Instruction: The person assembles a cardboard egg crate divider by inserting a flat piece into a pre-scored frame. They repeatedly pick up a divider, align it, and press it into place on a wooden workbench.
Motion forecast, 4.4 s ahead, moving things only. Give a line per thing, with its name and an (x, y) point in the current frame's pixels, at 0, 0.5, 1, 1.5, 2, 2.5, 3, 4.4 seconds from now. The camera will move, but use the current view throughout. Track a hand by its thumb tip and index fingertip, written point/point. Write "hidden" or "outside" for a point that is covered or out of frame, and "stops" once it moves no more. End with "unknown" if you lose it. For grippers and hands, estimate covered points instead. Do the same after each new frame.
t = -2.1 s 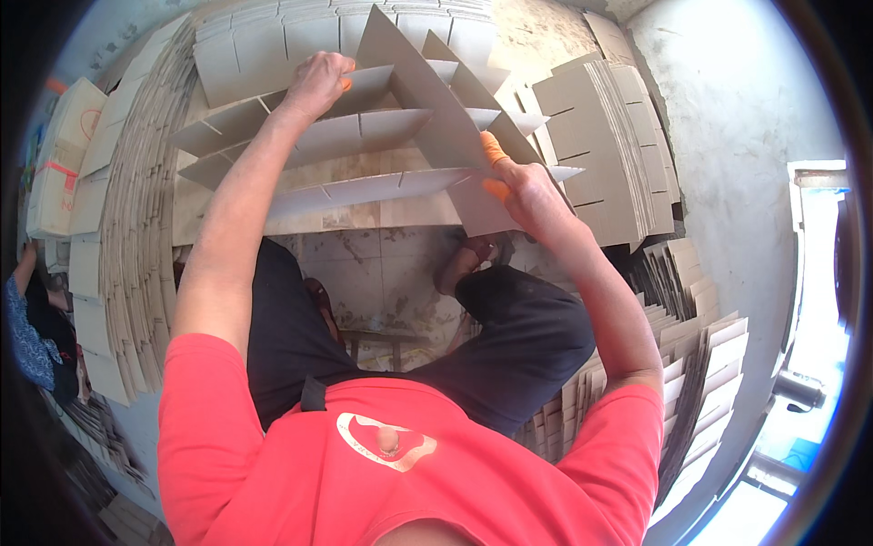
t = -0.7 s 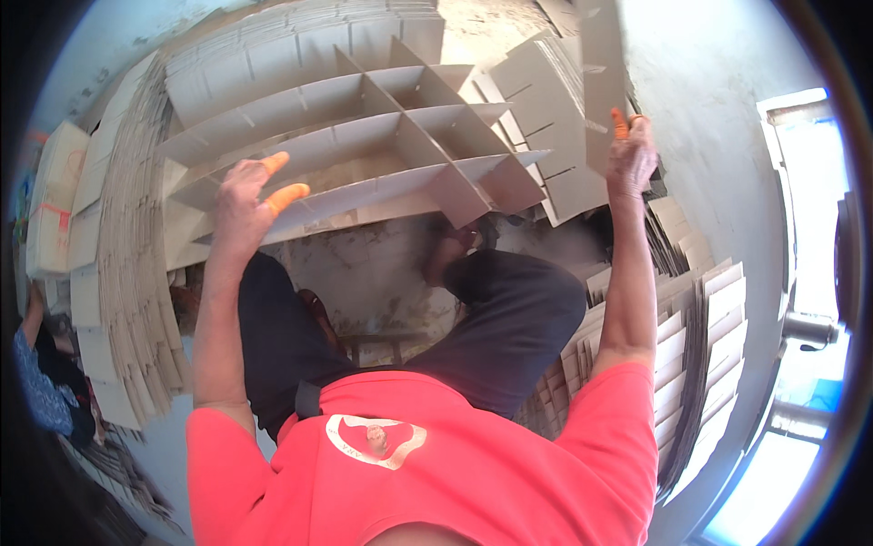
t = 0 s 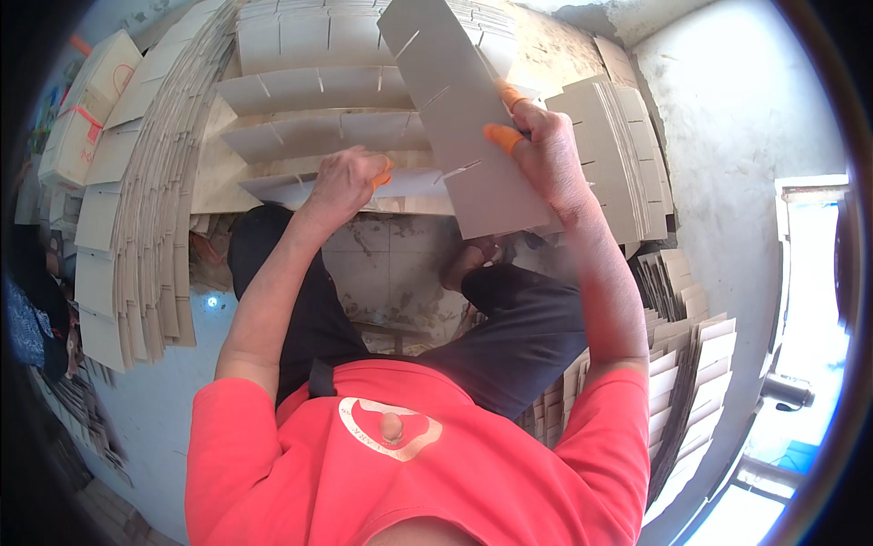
cardboard divider grid: (375, 132) (371, 133) (369, 132) (389, 129) (430, 131) (432, 131) (432, 131) (357, 124)
short slotted cardboard strip: (457, 116) (450, 114) (442, 110) (417, 120) (421, 131) (429, 136) stops
short slotted cardboard strip: hidden hidden hidden hidden (596, 167) (596, 167) (604, 154) (376, 110)
left hand: (385, 176)/(385, 166) (384, 173)/(386, 165) (385, 171)/(383, 164) (390, 169)/(388, 159) (387, 172)/(390, 159) (371, 178)/(368, 146) (359, 177)/(350, 147) (339, 169)/(337, 160)
right hand: (497, 132)/(502, 85) (492, 123)/(484, 86) (476, 107)/(465, 77) (449, 148)/(441, 106) (458, 199)/(448, 160) (608, 198)/(628, 187) (638, 170)/(640, 175) (409, 106)/(405, 69)

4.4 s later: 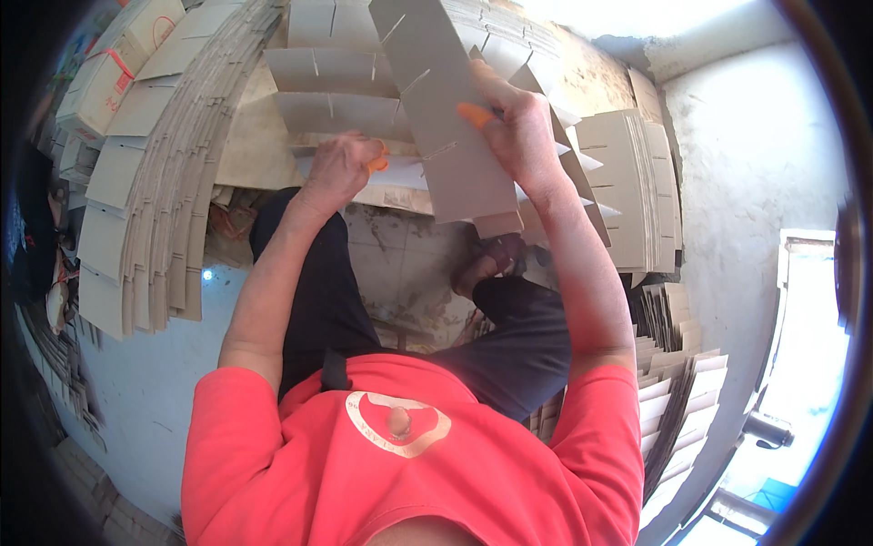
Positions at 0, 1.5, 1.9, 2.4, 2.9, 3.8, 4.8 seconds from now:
cardboard divider grid: (402, 120) (465, 135) (465, 135) (371, 117) (430, 127) (426, 129) (184, 106)
short slotted cardboard strip: (441, 112) (418, 139) (418, 139) hidden hidden hidden hidden
short slotted cardboard strip: (611, 191) (611, 191) (679, 172) (410, 99) (361, 110) hidden hidden
left hand: (384, 162)/(383, 153) (364, 171)/(366, 132) (357, 166)/(353, 127) (332, 159)/(336, 140) (337, 155)/(336, 143) (365, 97)/(392, 49) (129, 153)/(127, 132)
right hand: (472, 114)/(472, 78) (625, 230)/(645, 227) (674, 205)/(688, 206) (464, 138)/(477, 78) (400, 132)/(383, 100) (483, 159)/(504, 126) (632, 223)/(653, 221)

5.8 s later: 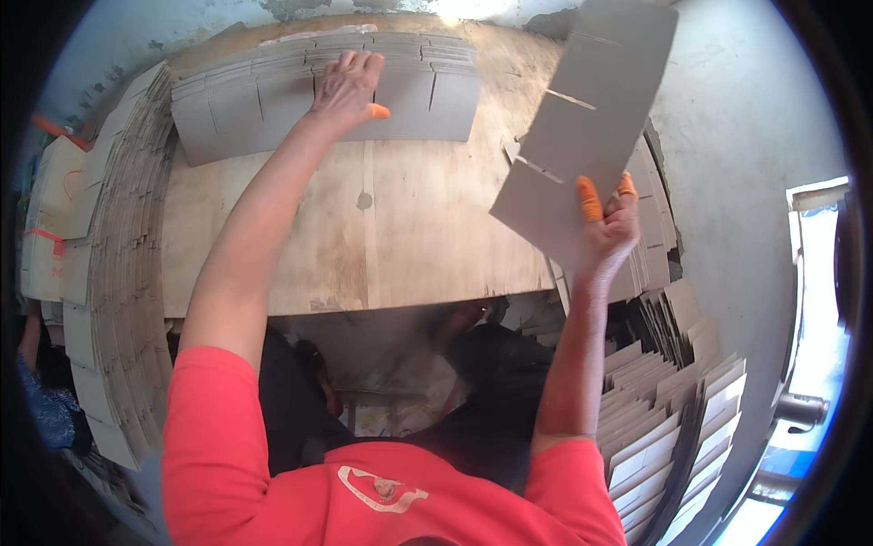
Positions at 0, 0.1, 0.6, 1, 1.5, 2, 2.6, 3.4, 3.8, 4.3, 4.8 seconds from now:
short slotted cardboard strip: (587, 130) (543, 109) (511, 110) (494, 123) (480, 118) (482, 106) (487, 107) (481, 125) (482, 112) (476, 111) (476, 125)
long slotted cardboard strip: (321, 112) (320, 110) (334, 131) (335, 165) (375, 201) (403, 194) (405, 203) (394, 224) (407, 219) (402, 222) (403, 249)
long slotted cardboard strip: hidden hidden hidden (325, 106) (325, 106) (325, 106) (324, 112) (368, 143) (403, 148) (396, 152) (395, 170)
left hand: (381, 101)/(380, 64) (379, 97)/(386, 65) (381, 112)/(386, 101) (410, 152)/(419, 151) (440, 179)/(423, 144) (379, 85)/(384, 66) (392, 78)/(398, 68) (443, 134)/(438, 121) (388, 97)/(388, 59) (386, 78)/(390, 61) (398, 74)/(401, 59)
right hand: (580, 186)/(610, 168) (550, 169)/(579, 144) (521, 157)/(556, 126) (502, 168)/(530, 127) (493, 191)/(514, 143) (498, 187)/(520, 130) (500, 195)/(527, 133) (497, 208)/(513, 149) (498, 209)/(516, 151) (501, 211)/(513, 152) (500, 230)/(514, 168)

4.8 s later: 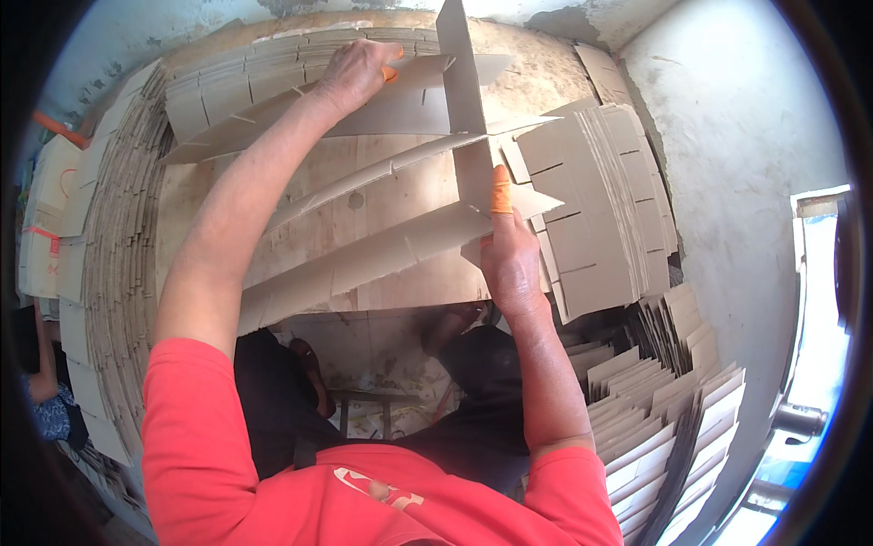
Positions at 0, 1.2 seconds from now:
short slotted cardboard strip: (468, 123) (481, 225)
long slotted cardboard strip: (389, 251) (399, 292)
long slotted cardboard strip: (382, 169) (376, 222)
long slotted cardboard strip: (327, 98) (352, 181)
left hand: (391, 71)/(394, 55) (342, 219)/(332, 164)
right hand: (493, 233)/(507, 168) (606, 264)/(630, 251)

